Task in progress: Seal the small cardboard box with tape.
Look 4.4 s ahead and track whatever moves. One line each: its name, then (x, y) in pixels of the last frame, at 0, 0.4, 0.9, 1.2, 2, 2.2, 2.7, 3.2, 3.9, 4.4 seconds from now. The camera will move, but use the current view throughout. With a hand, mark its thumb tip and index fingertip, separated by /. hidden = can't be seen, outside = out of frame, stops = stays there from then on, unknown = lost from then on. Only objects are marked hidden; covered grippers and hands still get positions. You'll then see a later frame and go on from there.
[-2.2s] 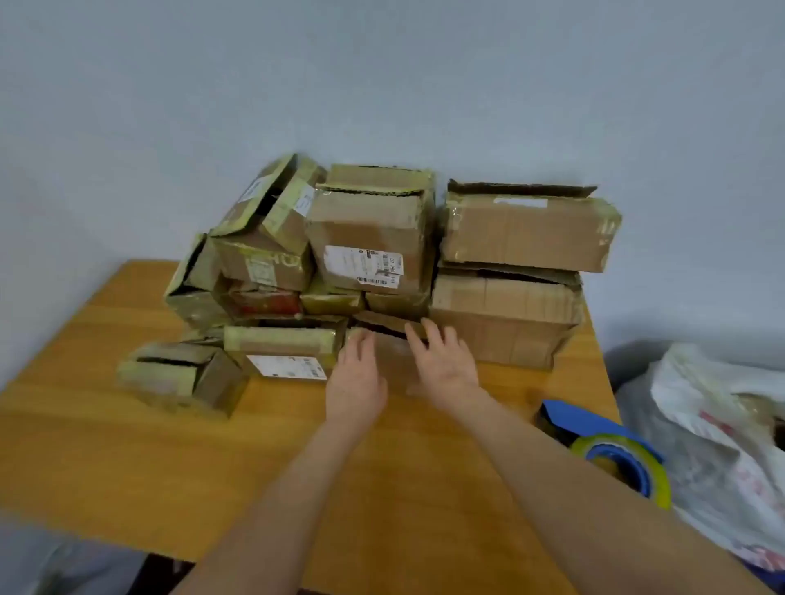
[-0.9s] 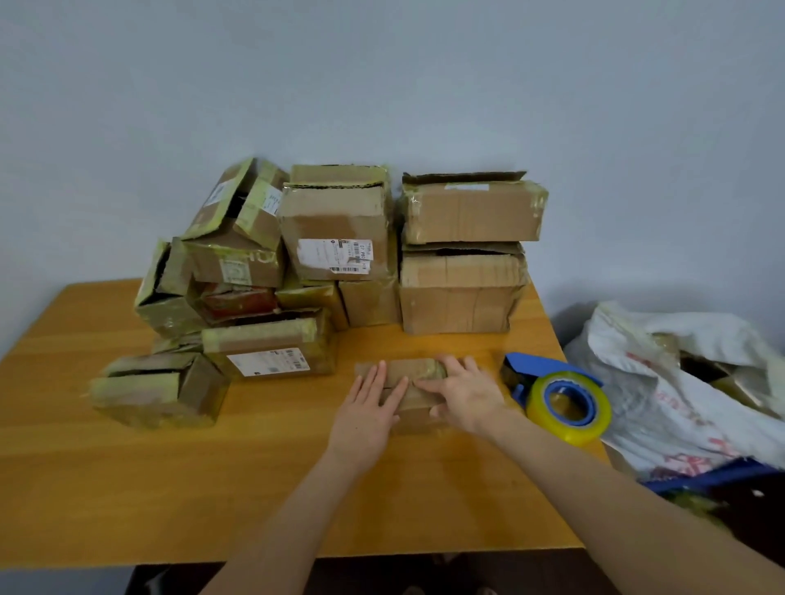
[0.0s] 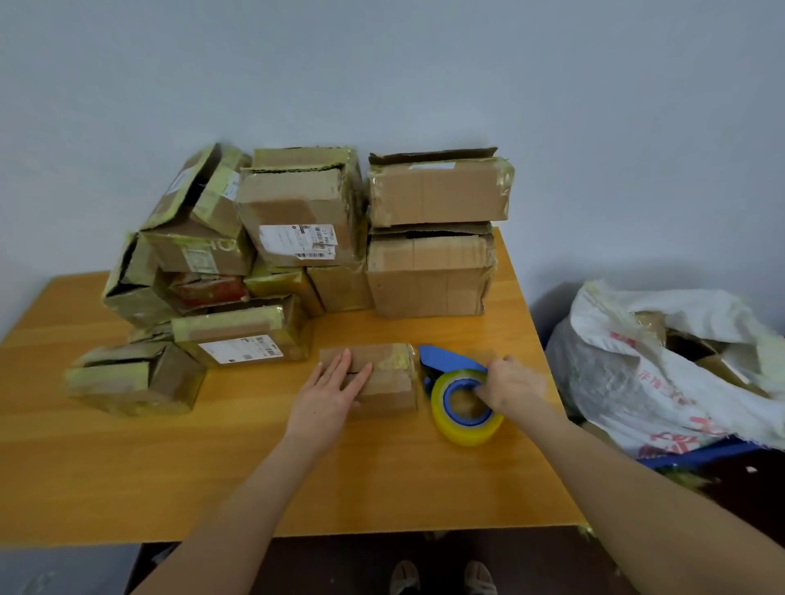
small cardboard box: (372, 378) (364, 377) (359, 382) (354, 385) stops
blue tape dispenser with yellow roll: (462, 394) (455, 392) (430, 322) (387, 336) (387, 335) (380, 337) (379, 339) (380, 346) (369, 347) (405, 345)
left hand: (359, 391)/(369, 352) (356, 396)/(353, 349) (355, 422)/(352, 371) (358, 398)/(352, 352) (330, 337)/(336, 352) (321, 340)/(325, 343) (284, 345)/(289, 357) (307, 372)/(310, 388) (336, 390)/(330, 354) (331, 389)/(327, 353)
right hand: (477, 384)/(492, 379) (472, 393)/(483, 385) (411, 303)/(439, 302) (393, 355)/(393, 322) (406, 355)/(392, 321) (374, 358)/(377, 316) (370, 351)/(358, 303) (371, 357)/(362, 310) (348, 363)/(354, 312) (394, 357)/(383, 311)

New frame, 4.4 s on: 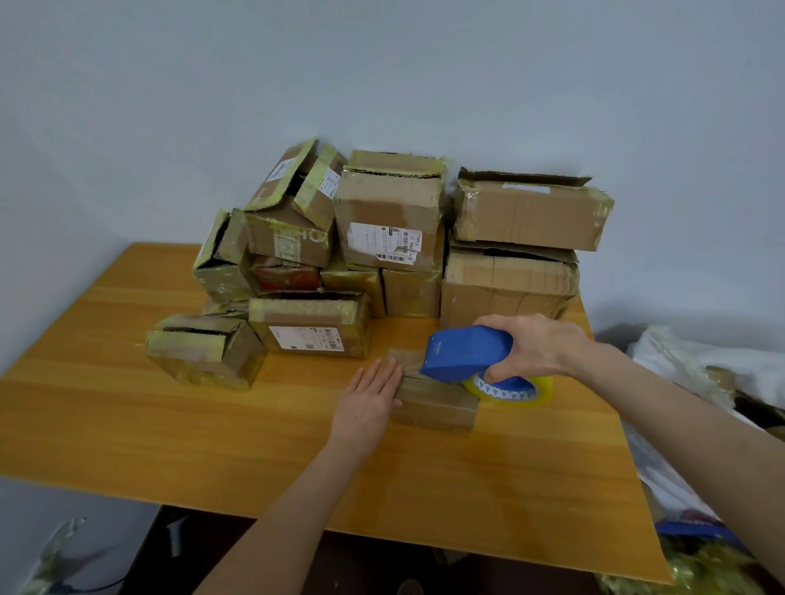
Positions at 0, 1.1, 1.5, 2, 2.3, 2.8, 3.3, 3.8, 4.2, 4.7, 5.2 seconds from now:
small cardboard box: (429, 393) (426, 386) (414, 383) stops
blue tape dispenser with yellow roll: (485, 362) (504, 376) (491, 379) (517, 390) (509, 397) (521, 401) (517, 413) (534, 415) (525, 373) (491, 369) (486, 362)
left hand: (401, 392)/(400, 356) (418, 398)/(414, 354) (418, 398)/(420, 353) (415, 394)/(423, 356) (448, 420)/(442, 360) (440, 402)/(446, 361) (444, 408)/(449, 362) (443, 411)/(447, 365) (431, 379)/(414, 349) (387, 363)/(368, 345) (438, 382)/(413, 342)
right hand: (479, 372)/(468, 324) (500, 388)/(494, 340) (484, 393)/(488, 349) (521, 406)/(502, 351) (510, 415)/(499, 362) (532, 423)/(513, 369) (518, 428)/(504, 384) (521, 419)/(514, 385) (514, 376)/(527, 346) (482, 368)/(499, 339) (476, 366)/(495, 335)

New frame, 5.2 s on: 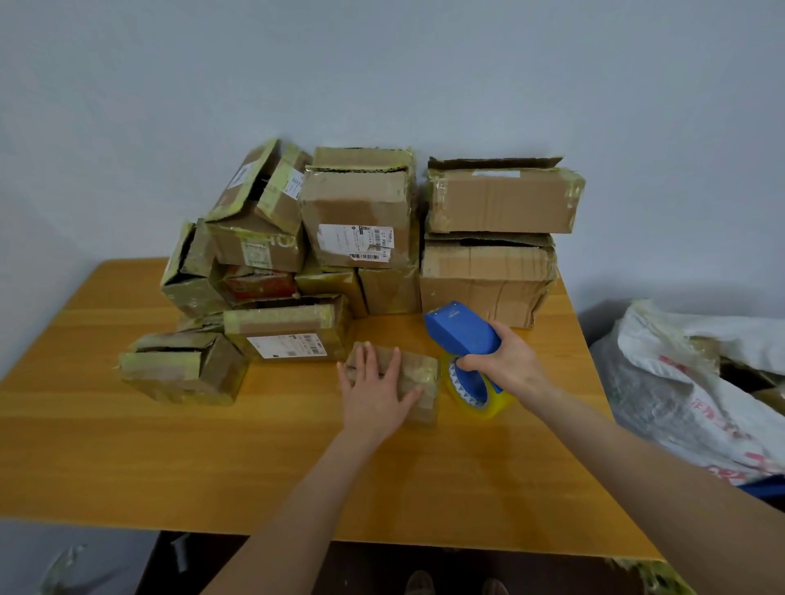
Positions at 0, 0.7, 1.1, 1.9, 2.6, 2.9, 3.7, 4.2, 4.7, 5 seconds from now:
small cardboard box: (394, 382) (418, 369) (415, 368) (415, 368) (415, 368) (415, 368) (415, 368) (415, 368) (411, 363) (412, 362)
blue tape dispenser with yellow roll: (467, 356) (519, 334) (510, 337) (495, 368) (487, 384) (527, 387) (504, 394) (494, 403) (501, 403) (521, 406)
left hand: (420, 380)/(393, 342) (420, 415)/(441, 363) (422, 337)/(405, 327) (414, 350)/(409, 369) (408, 373)/(413, 381) (353, 386)/(355, 399) (362, 391)/(362, 410) (363, 396)/(341, 378) (415, 416)/(428, 370) (414, 415)/(430, 368)
right hand: (457, 362)/(475, 327) (518, 351)/(525, 326) (525, 367)/(512, 327) (509, 392)/(480, 338) (488, 406)/(469, 344) (523, 401)/(502, 347) (507, 412)/(489, 364) (495, 423)/(483, 373) (502, 423)/(487, 364) (523, 425)/(502, 366)

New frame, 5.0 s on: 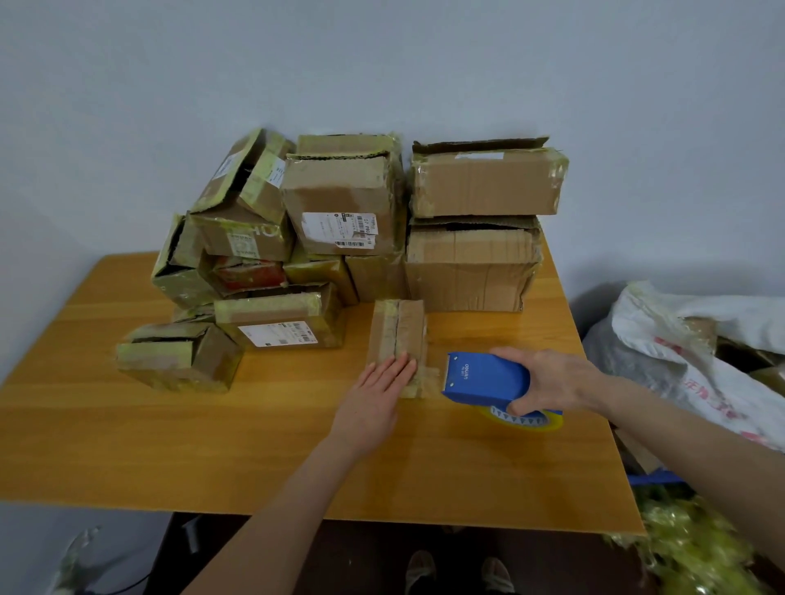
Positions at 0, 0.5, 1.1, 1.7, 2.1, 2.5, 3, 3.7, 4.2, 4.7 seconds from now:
blue tape dispenser with yellow roll: (500, 388) (477, 386) (496, 378) (511, 377) stops
left hand: (398, 398)/(413, 352) (398, 400)/(413, 351) (405, 399)/(413, 350) (382, 364)/(354, 341) (375, 364)/(378, 367) (370, 374)/(362, 361) (384, 392)/(370, 372) (394, 364)/(371, 346) (394, 359)/(368, 321) (382, 359)/(367, 330)
right hand: (503, 406)/(484, 349) (473, 400)/(458, 362) (485, 362)/(499, 354) (419, 354)/(443, 335) (409, 360)/(417, 366) (405, 366)/(421, 344) (404, 395)/(406, 363) (396, 365)/(416, 349) (406, 383)/(405, 402) (421, 373)/(436, 346)

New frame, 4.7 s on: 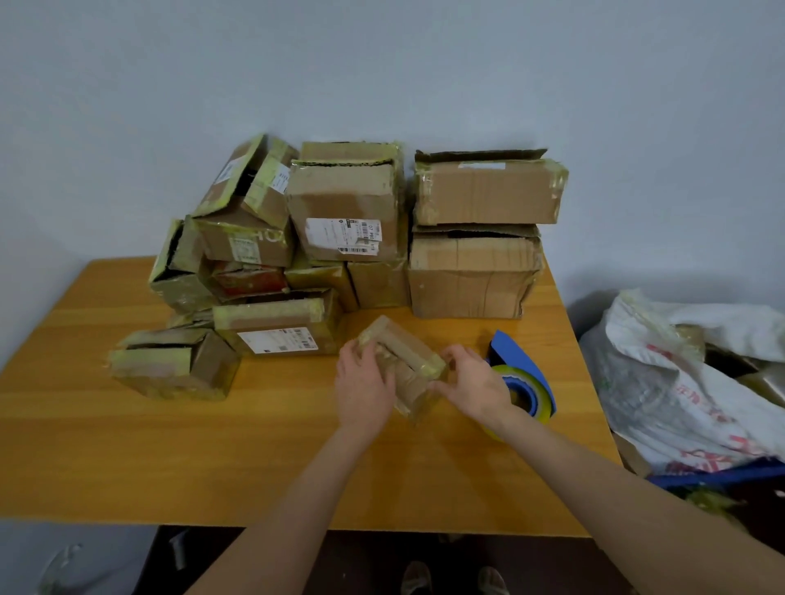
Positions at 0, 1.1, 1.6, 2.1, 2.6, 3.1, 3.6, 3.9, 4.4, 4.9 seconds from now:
blue tape dispenser with yellow roll: (520, 380) (486, 388) (470, 324) (450, 352) (498, 373) (489, 382) (486, 389) (494, 388) (519, 393) (495, 396)
left hand: (387, 366)/(372, 337) (400, 391)/(419, 355) (386, 297)/(394, 319) (385, 339)/(388, 349) (336, 372)/(334, 388) (354, 379)/(353, 397) (373, 368)/(371, 345) (418, 404)/(420, 356) (443, 409)/(425, 357) (435, 399)/(426, 356)
right hand: (427, 380)/(440, 353) (465, 373)/(490, 369) (486, 348)/(471, 311) (460, 372)/(446, 331) (507, 389)/(491, 353) (496, 405)/(485, 366) (491, 412)/(485, 375) (491, 408)/(479, 351) (520, 409)/(495, 360) (492, 410)/(470, 375)

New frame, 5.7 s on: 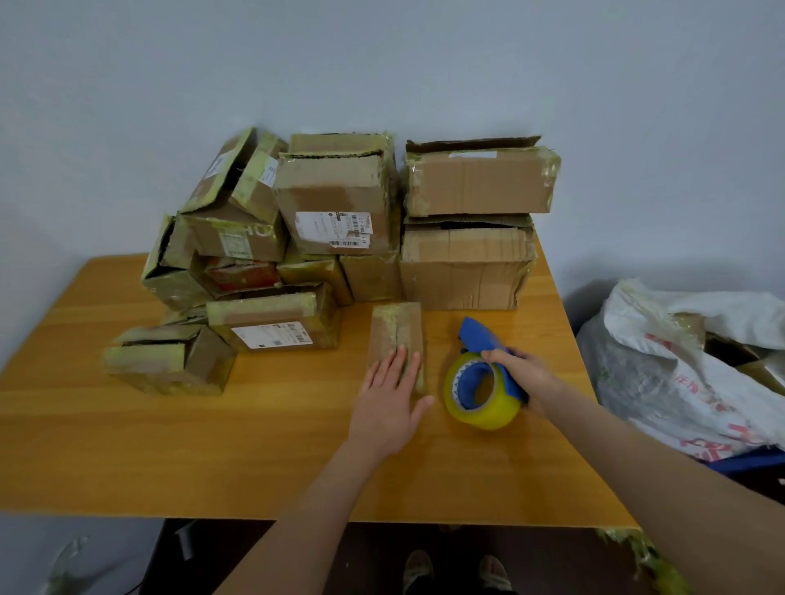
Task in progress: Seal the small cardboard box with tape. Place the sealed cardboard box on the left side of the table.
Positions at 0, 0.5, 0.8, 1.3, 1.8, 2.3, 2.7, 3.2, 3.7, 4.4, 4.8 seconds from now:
small cardboard box: (396, 348) (394, 352) (395, 352) (391, 355) (393, 354) (392, 351) (394, 354) (315, 385) (279, 399) stops
open-flap cardboard box with yellow tape: (171, 359) (171, 359) (171, 359) (171, 359) (171, 359) (171, 359) (171, 359) (171, 359) (154, 360) (143, 327) (286, 283)
left hand: (434, 393)/(416, 346) (382, 362)/(353, 341) (372, 363)/(375, 364) (362, 378)/(354, 366) (385, 391)/(366, 382) (388, 387)/(368, 351) (380, 362)/(355, 350) (282, 361)/(268, 346) (130, 366)/(92, 375) (77, 298)/(56, 304) (215, 256)/(216, 256)
right hand: (478, 356)/(490, 356) (419, 353)/(440, 334) (404, 365)/(417, 375) (416, 360)/(431, 353) (407, 386)/(411, 362) (407, 389)/(409, 360) (405, 353)/(431, 334) (309, 401)/(335, 377) (176, 346)/(190, 325) (151, 310)/(182, 294) (305, 259)/(340, 239)

